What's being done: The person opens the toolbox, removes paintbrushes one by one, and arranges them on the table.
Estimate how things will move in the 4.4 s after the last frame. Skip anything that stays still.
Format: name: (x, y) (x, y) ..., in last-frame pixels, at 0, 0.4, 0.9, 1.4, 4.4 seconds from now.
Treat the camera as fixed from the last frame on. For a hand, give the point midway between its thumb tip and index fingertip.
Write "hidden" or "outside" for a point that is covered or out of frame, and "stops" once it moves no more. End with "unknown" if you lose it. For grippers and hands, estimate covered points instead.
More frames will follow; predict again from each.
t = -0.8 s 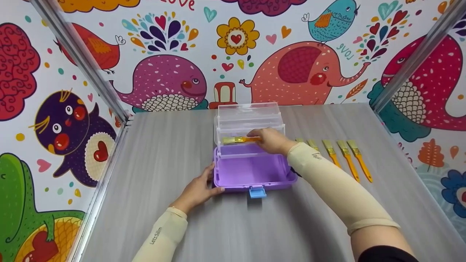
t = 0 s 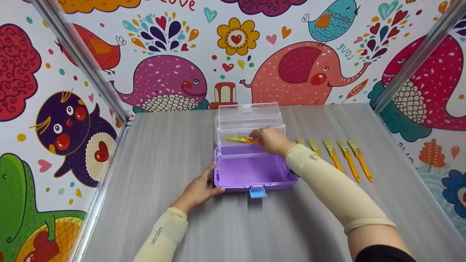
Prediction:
orange-handled paintbrush: (247, 139) (246, 142) (247, 146) (253, 131) (371, 160)
right hand: (254, 142) (254, 144) (255, 147) (262, 137) (366, 157)

